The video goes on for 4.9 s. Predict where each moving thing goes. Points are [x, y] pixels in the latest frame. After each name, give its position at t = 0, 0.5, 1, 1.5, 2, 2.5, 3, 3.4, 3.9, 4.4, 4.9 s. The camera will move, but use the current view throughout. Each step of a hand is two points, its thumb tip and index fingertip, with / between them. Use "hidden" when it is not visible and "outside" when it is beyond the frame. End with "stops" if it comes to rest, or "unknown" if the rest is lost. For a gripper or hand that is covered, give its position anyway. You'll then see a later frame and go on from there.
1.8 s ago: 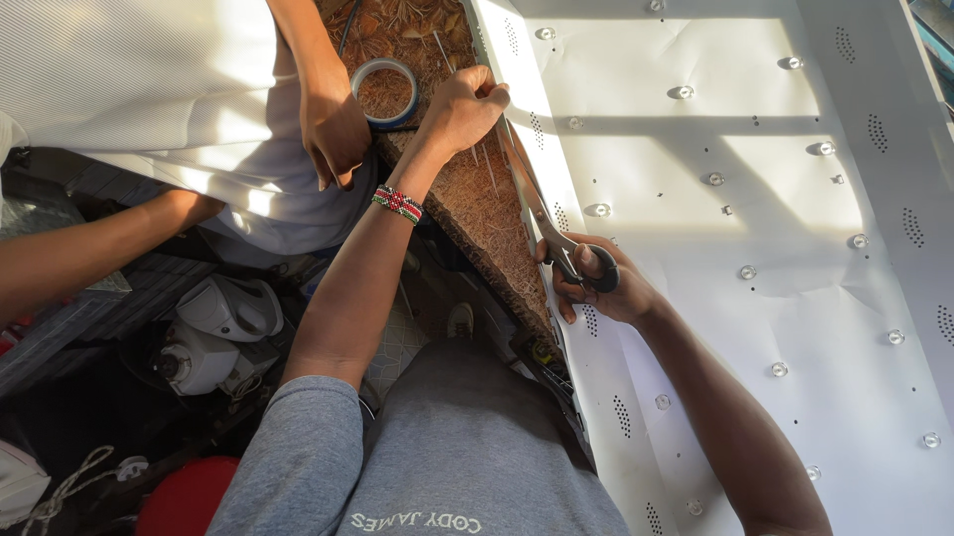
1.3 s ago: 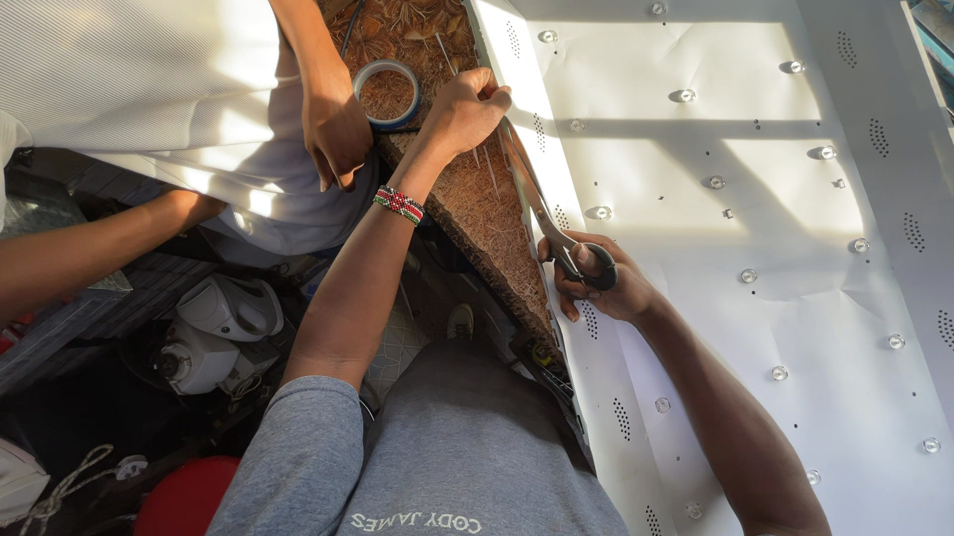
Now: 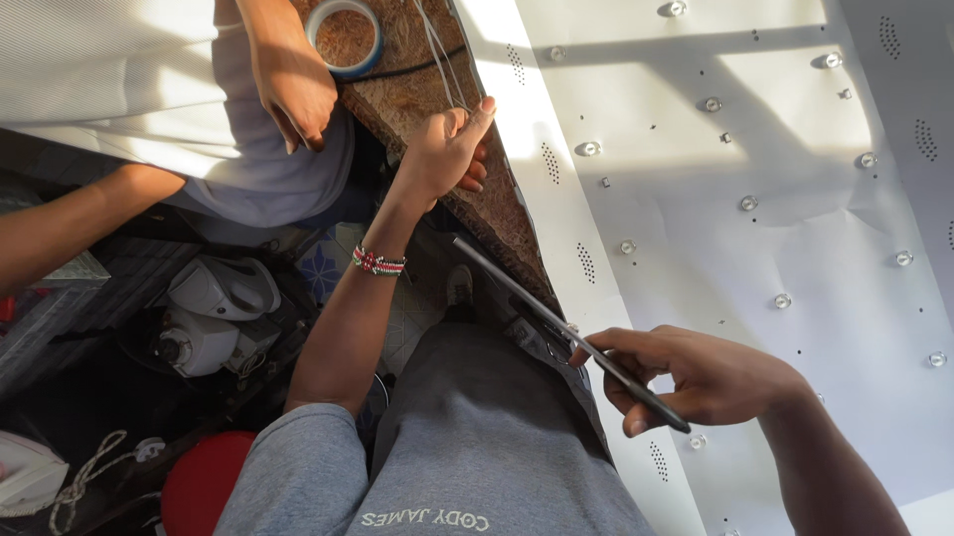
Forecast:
large metal scissors with black handles: [581, 342] [680, 373] outside outside outside [700, 515] [644, 475] [636, 461] [652, 449] [638, 436] [639, 437]
left hand: [495, 98]/[472, 142] [539, 251]/[530, 265] [575, 321]/[554, 321] [595, 396]/[582, 400] [595, 378]/[582, 388] [597, 375]/[582, 380] [593, 377]/[569, 388] [584, 358]/[571, 370] [582, 355]/[573, 362] [580, 348]/[570, 355] [514, 275]/[521, 279]
right hand: [616, 433]/[571, 372] [716, 483]/[646, 402] outside outside outside outside/[653, 504] outside/[593, 486] outside/[598, 465] [679, 535]/[617, 444] [719, 516]/[610, 457] [715, 510]/[608, 462]

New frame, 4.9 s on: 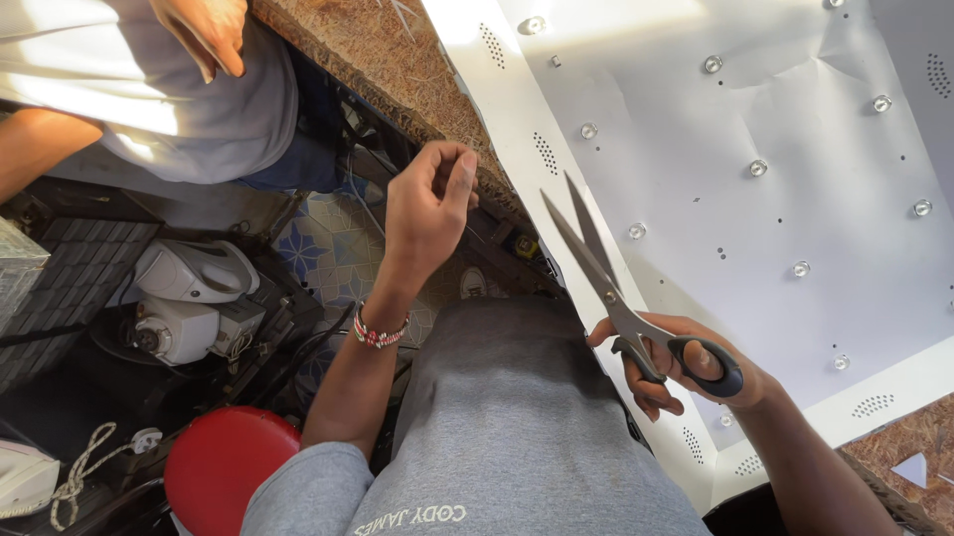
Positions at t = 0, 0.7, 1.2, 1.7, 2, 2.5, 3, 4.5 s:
large metal scissors with black handles: [617, 305] [580, 291] [571, 263] [570, 248] [571, 245] [574, 245] [585, 235] [575, 249]
left hand: [463, 154]/[475, 165] [503, 128]/[487, 149] [507, 117]/[503, 152] [506, 111]/[502, 151] [496, 118]/[497, 155] [485, 86]/[484, 123] [482, 82]/[484, 116] [489, 86]/[488, 121]
right hand: [700, 354]/[591, 344] [668, 319]/[564, 336] [659, 282]/[554, 304] [659, 259]/[556, 285] [654, 264]/[570, 291] [652, 264]/[572, 292] [665, 261]/[574, 279] [654, 282]/[574, 296]

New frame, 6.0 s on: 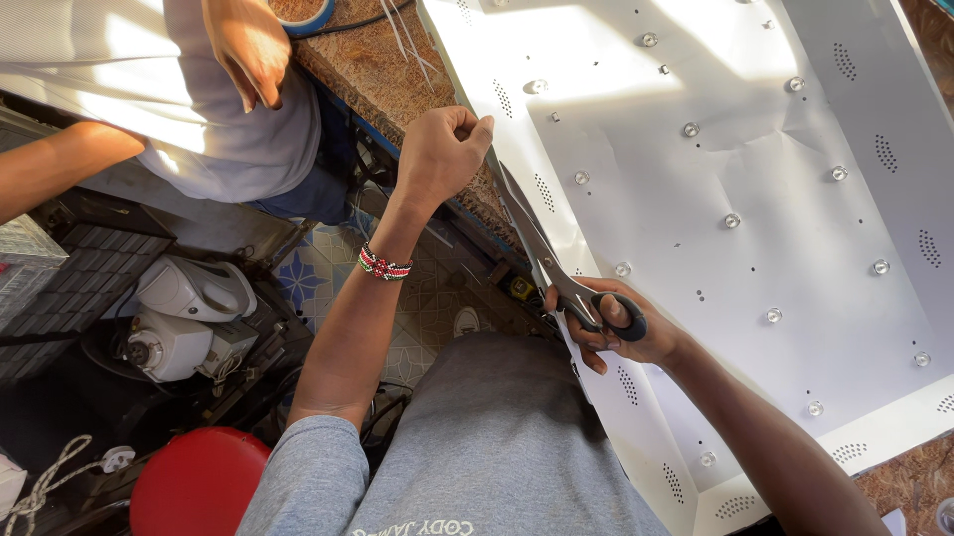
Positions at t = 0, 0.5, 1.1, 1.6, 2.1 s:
large metal scissors with black handles: [549, 266] [547, 262] [593, 281] [607, 330] [605, 384]
left hand: [482, 119]/[483, 145] [482, 122]/[483, 144] [503, 177]/[484, 202] [488, 156]/[480, 194] [465, 106]/[458, 129]
right hand: [609, 300]/[548, 310] [598, 301]/[552, 304] [640, 328]/[574, 309] [654, 398]/[589, 368] [610, 493]/[566, 412]

